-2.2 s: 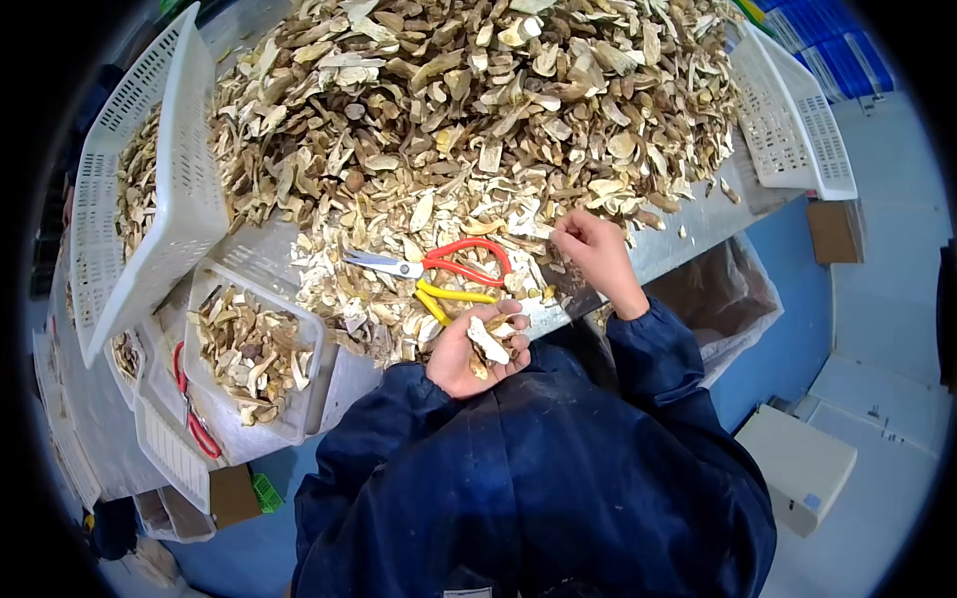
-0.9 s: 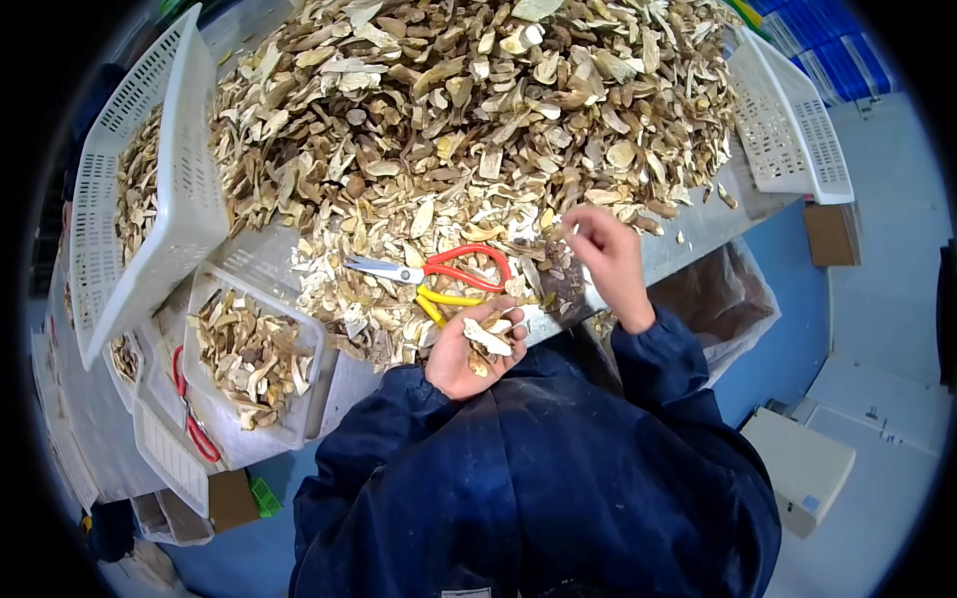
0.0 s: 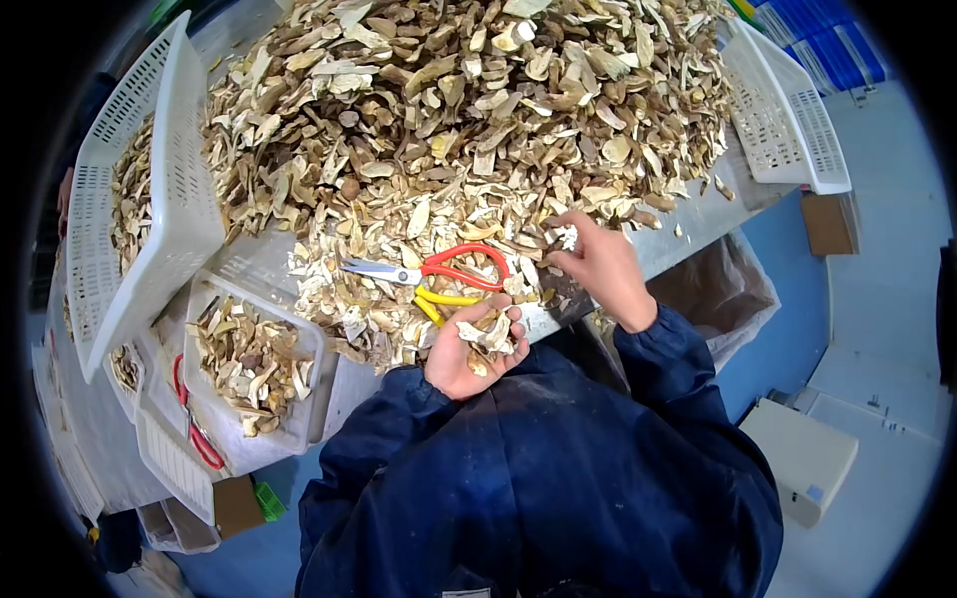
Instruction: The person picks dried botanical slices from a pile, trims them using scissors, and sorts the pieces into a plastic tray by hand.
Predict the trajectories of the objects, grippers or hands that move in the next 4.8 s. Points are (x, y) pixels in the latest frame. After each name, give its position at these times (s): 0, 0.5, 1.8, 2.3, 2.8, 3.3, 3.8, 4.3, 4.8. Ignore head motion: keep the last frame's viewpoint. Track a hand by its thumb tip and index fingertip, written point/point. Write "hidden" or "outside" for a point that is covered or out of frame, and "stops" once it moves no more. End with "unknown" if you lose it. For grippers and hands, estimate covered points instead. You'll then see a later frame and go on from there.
handful of dried slices: (487, 338) (485, 339) (450, 336) (217, 370) hidden hidden hidden hidden hidden
handful of dried slices: hidden hidden hidden hidden hidden (461, 320) (467, 298) (465, 308) (450, 317)
left hand: (483, 304)/(504, 301) (483, 304)/(498, 304) (444, 300)/(464, 294) (211, 357)/(196, 347) (450, 296)/(455, 291) (459, 323)/(469, 322) (496, 303)/(492, 272) (470, 292)/(472, 290) (450, 283)/(451, 302)
right hand: (560, 249)/(569, 228) (576, 235)/(575, 222) (539, 247)/(538, 234) (502, 265)/(501, 260) (463, 300)/(466, 297) (502, 271)/(485, 279) (536, 266)/(535, 264) (496, 279)/(492, 283) (527, 226)/(518, 209)

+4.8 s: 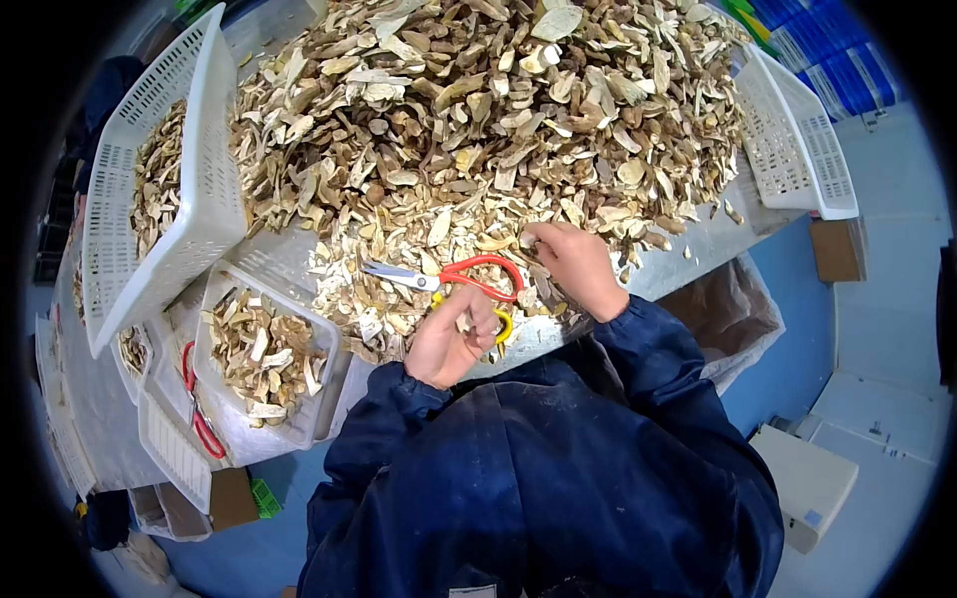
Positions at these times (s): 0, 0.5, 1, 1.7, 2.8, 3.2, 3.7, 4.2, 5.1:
handful of dried slices: (467, 323) (486, 317) (478, 335) (499, 332) (488, 299) (483, 308) (486, 328) (507, 337) (514, 342)
small white dried slice: (528, 239) (520, 290) hidden hidden hidden hidden hidden hidden hidden
pale dried slice: hidden hidden hidden hidden (538, 260) (509, 293) (515, 294) hidden hidden
left hand: (469, 290)/(469, 308) (479, 287)/(507, 280) (480, 297)/(496, 296) (502, 296)/(509, 310) (507, 293)/(510, 275) (497, 284)/(497, 279) (491, 291)/(498, 291) (497, 297)/(515, 307) (520, 316)/(529, 304)
right hand: (543, 241)/(536, 224) (528, 284)/(519, 283) (590, 241)/(594, 235) (545, 275)/(541, 277) (549, 261)/(552, 271) (518, 297)/(511, 297) (519, 297)/(519, 303) (634, 228)/(646, 226) (604, 247)/(617, 245)

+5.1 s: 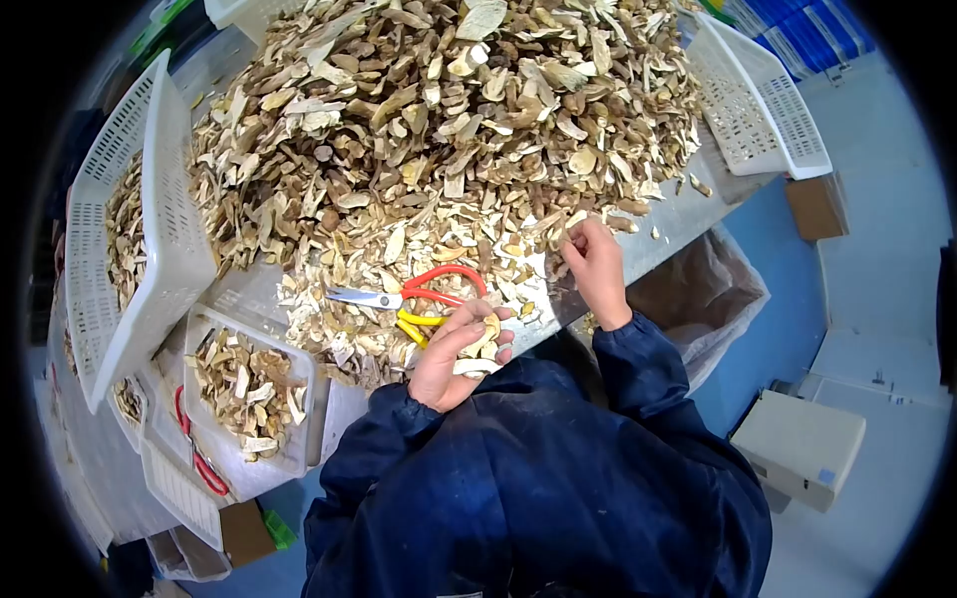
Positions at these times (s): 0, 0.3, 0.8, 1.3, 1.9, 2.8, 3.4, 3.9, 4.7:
handful of dried slices: (478, 350) (469, 348) (474, 353) (466, 350) (478, 355) (455, 371) (202, 440) hidden hidden
thin dried slice: (574, 221) (484, 299) (481, 314) hidden hidden hidden hidden hidden hidden
long tan dried slice: hidden hidden hidden hidden (556, 230) (538, 210) (511, 228) (428, 336) hidden
left hand: (481, 324)/(489, 310) (472, 308)/(480, 306) (477, 315)/(481, 314) (464, 311)/(476, 305) (476, 324)/(494, 312) (446, 326)/(472, 316) (172, 450)/(172, 421) (429, 356)/(428, 341) (278, 416)/(277, 410)
right hand: (563, 241)/(576, 237) (501, 305)/(500, 306) (496, 318)/(497, 314) (534, 261)/(526, 246) (571, 248)/(574, 248) (564, 217)/(566, 229) (528, 213)/(527, 208) (432, 335)/(430, 332) (429, 243)/(440, 260)

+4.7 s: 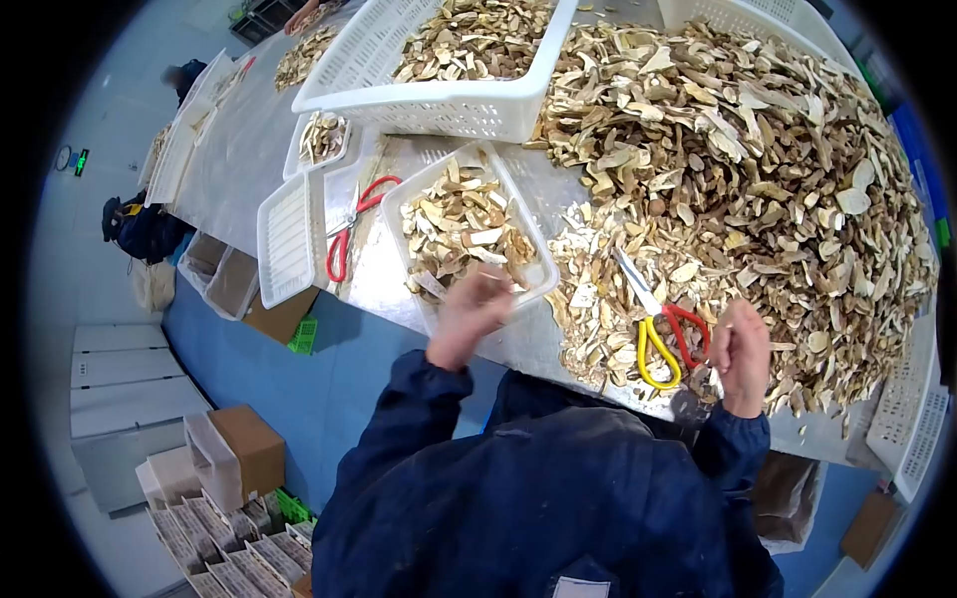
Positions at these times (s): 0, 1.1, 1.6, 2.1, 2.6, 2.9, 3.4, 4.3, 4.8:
handful of dried slices: hidden (696, 333) (692, 367) (704, 363) (695, 363) (687, 380) (693, 391) (703, 409) (692, 408)
cream dried slice: hidden hidden hidden (782, 375) (719, 373) (705, 390) (711, 390) hidden hidden
left hand: (510, 292)/(510, 286) (691, 294)/(715, 308) (712, 341)/(712, 352) (713, 331)/(735, 360) (708, 377)/(708, 372) (712, 365)/(712, 383) (708, 390)/(694, 402) (720, 378)/(728, 398) (715, 384)/(721, 398)
right hand: (737, 306)/(731, 323) (765, 328)/(733, 310) (746, 402)/(733, 402) (779, 376)/(780, 382) (730, 382)/(718, 379) (725, 375)/(711, 389) (723, 376)/(704, 396) (778, 419)/(780, 419) (774, 408)/(781, 407)

